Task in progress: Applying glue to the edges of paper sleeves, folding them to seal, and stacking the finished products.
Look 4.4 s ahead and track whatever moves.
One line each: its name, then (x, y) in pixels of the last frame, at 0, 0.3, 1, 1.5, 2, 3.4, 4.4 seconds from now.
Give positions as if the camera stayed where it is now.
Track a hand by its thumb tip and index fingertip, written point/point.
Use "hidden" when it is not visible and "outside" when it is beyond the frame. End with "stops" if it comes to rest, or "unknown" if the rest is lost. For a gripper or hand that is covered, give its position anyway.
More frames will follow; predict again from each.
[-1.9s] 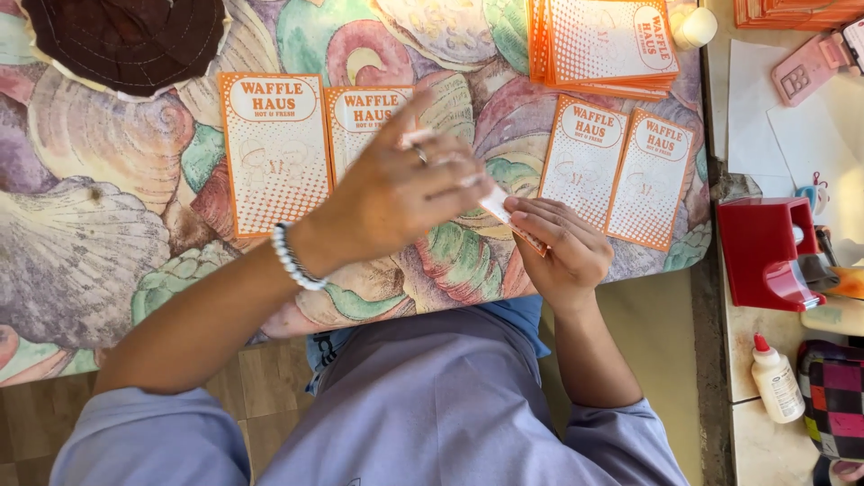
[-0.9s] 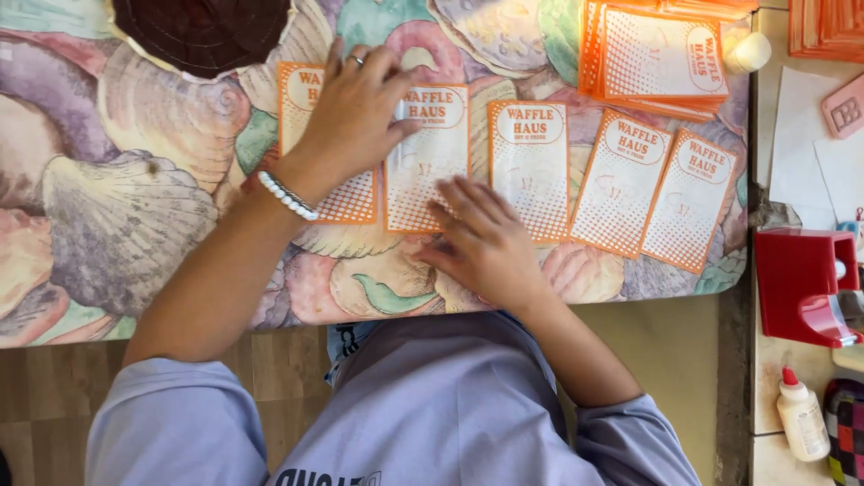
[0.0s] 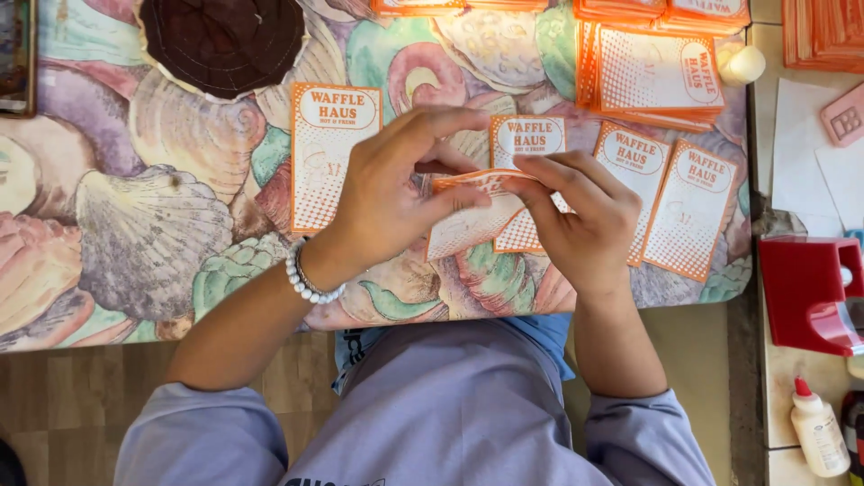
orange and white paper sleeve: (475, 208) (480, 205) (491, 195) (510, 203) (490, 180) (479, 181) (479, 181)
orange and white paper sleeve: (331, 157) (331, 157) (331, 157) (331, 157) (331, 157) (352, 161) (378, 185)
left hand: (493, 199)/(483, 124) (467, 197)/(462, 176) (456, 182)/(474, 176) (478, 226)/(504, 199) (502, 211)/(502, 179) (371, 205)/(308, 135) (378, 187)/(352, 181)
right hand: (508, 176)/(520, 163) (523, 183)/(524, 190) (518, 224)/(511, 207) (492, 242)/(545, 219) (487, 242)/(499, 204) (347, 123)/(351, 93) (403, 172)/(399, 176)

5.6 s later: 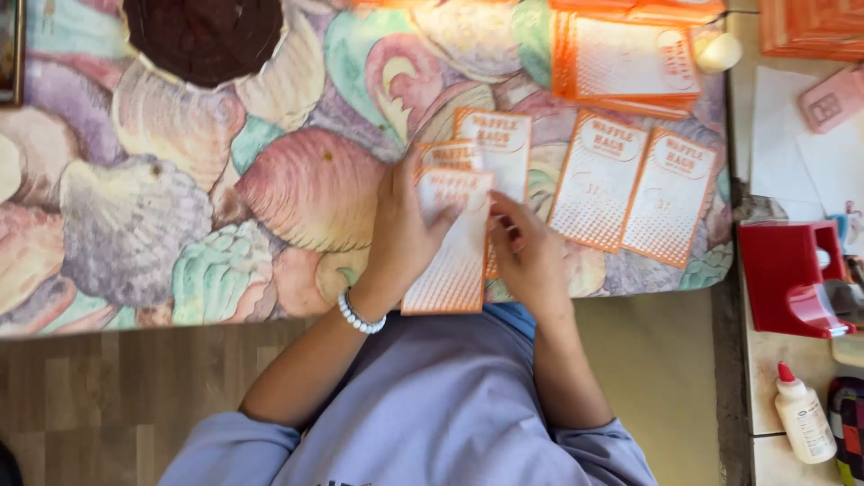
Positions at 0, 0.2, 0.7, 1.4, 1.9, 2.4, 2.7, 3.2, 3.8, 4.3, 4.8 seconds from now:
orange and white paper sleeve: (499, 162) (499, 162) (499, 162) (524, 155) (523, 172) (559, 163) hidden hidden hidden hidden hidden
orange and white paper sleeve: (450, 159) (450, 159) (483, 131) (507, 170) hidden hidden hidden hidden hidden hidden hidden
orange and white paper sleeve: (450, 240) (449, 266) (480, 214) (488, 243) (493, 251) (517, 235) (613, 204) (621, 222) (638, 228) (625, 181) (630, 171)
left hand: (457, 206)/(418, 147) (447, 200)/(414, 145) (470, 201)/(429, 116) (485, 219)/(426, 149) (485, 237)/(458, 150) (508, 203)/(472, 127) (590, 189)/(539, 129) (614, 198)/(575, 143) (636, 207)/(639, 171) (591, 180)/(606, 136) (585, 187)/(588, 151)
right hand: (491, 223)/(492, 190) (468, 235)/(495, 183) (494, 202)/(555, 146) (496, 219)/(567, 158) (505, 229)/(567, 174) (534, 214)/(635, 176) (627, 189)/(713, 162) (618, 206)/(680, 164) (647, 194)/(706, 156) (597, 177)/(661, 134) (592, 193)/(644, 156)

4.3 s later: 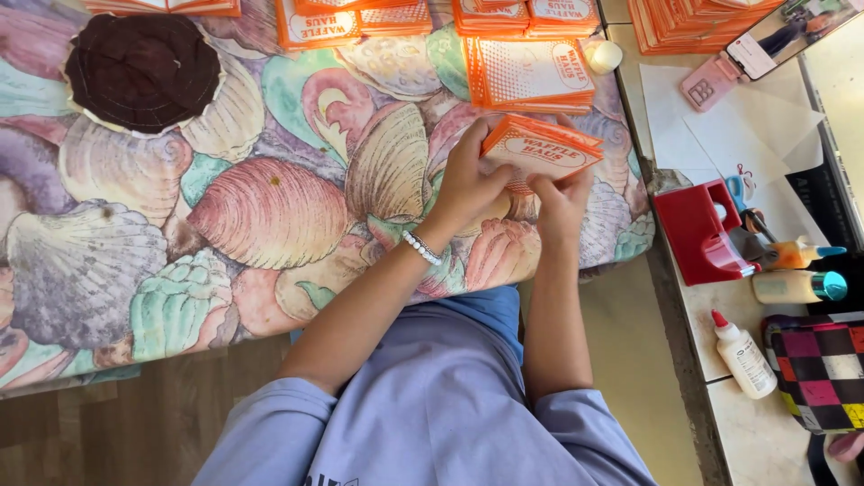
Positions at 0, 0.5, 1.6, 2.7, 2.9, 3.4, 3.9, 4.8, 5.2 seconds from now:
orange and white paper sleeve: (537, 162) (544, 157) (528, 75) hidden hidden hidden hidden hidden hidden
thick stack of orange paper sleeves: (529, 73) (529, 73) (528, 72) (426, 47) (426, 54) (417, 46) (460, 37) (425, 67) (404, 62)
left hand: (510, 167)/(514, 127) (510, 176)/(507, 144) (501, 84)/(499, 46) (388, 68)/(378, 22) (390, 73)/(381, 29) (388, 79)/(377, 39) (381, 38)/outside (395, 70)/(389, 41) (392, 63)/(379, 58)
right hand: (521, 168)/(566, 123) (523, 184)/(559, 145) (538, 87)/(558, 79) (515, 31)/(469, 5) outside (405, 78)/(382, 3) (470, 77)/(483, 62) (412, 106)/(430, 82) (426, 99)/(422, 73)

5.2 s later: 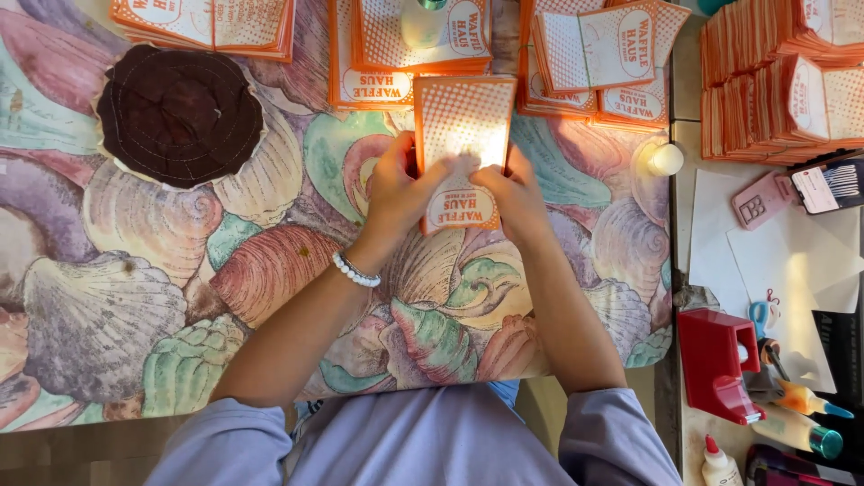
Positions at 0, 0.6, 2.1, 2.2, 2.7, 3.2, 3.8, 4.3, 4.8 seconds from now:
thick stack of orange paper sleeves: (463, 151) (446, 179) (396, 179) (378, 154) outside (375, 35) (379, 46) (386, 56) (384, 58)
small bottle with teal cap: (424, 22) (424, 22) (424, 22) (424, 22) (438, 6) (456, 11) (485, 10) (418, 6) (411, 15)
left hand: (453, 165)/(439, 149) (433, 136)/(427, 131) (380, 194)/(372, 155) (362, 172)/(353, 131) outside (358, 33)/(357, 2) (355, 35)/(331, 1) (343, 39)/(368, 3) (353, 51)/(374, 15)
right hand: (477, 185)/(477, 153) (455, 207)/(456, 167) (424, 197)/(419, 179) (420, 176)/(411, 154) (412, 28)/(442, 27) (452, 0)/(458, 11) (466, 2)/(476, 23) (400, 2)/outside (388, 30)/(419, 12)

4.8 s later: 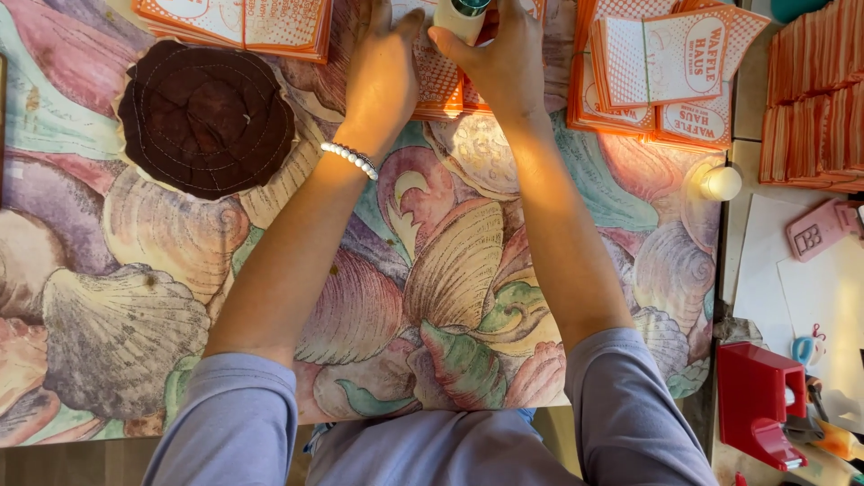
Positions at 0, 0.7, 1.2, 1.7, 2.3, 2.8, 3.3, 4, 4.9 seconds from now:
bundle of orange paper sleeves: (664, 57) (664, 57) (661, 63) (667, 85) (547, 258) (516, 293) (621, 216) (620, 224) (489, 182)
thin green rubber band: (645, 61) (645, 61) (645, 61) hidden hidden (514, 316) (485, 254) hidden hidden
left hand: (393, 54)/(418, 14) (421, 51)/(426, 29) unknown
right hand: (435, 33)/(470, 15) (514, 69)/(545, 6) (696, 66)/(721, 54) (706, 64)/(710, 74) (586, 240)/(596, 247) (540, 267)/(549, 272) (661, 230)/(662, 229) (662, 231)/(662, 225) (508, 207)/(526, 183)

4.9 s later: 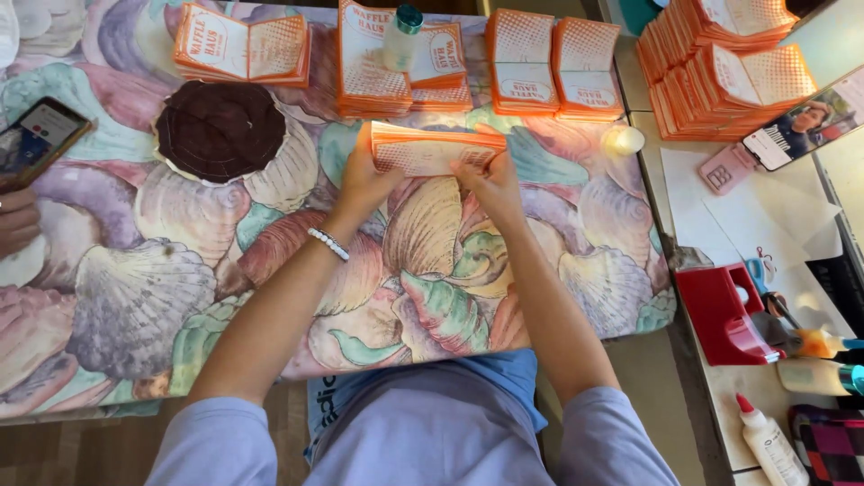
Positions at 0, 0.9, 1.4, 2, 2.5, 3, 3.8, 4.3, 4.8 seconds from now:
bundle of orange paper sleeves: (436, 150) (409, 154) (409, 148) (408, 148) (408, 151) (407, 151) (420, 149) stops
thin batch of orange paper sleeves: hidden hidden hidden hidden (405, 140) (403, 140) (495, 205) (486, 252) (472, 261)
left hand: (399, 171)/(395, 131) (388, 206)/(367, 97) (386, 198)/(360, 89) (383, 198)/(359, 91) (383, 198)/(358, 90) (385, 199)/(359, 93) (405, 214)/(396, 120) (437, 273)/(448, 254) (429, 316)/(430, 247)
right hand: (454, 165)/(464, 145) (412, 203)/(396, 121) (418, 184)/(397, 114) (413, 177)/(405, 148) (410, 160)/(413, 157) (413, 160)/(418, 161) (519, 210)/(524, 208) (570, 266)/(575, 232) (487, 267)/(486, 227)

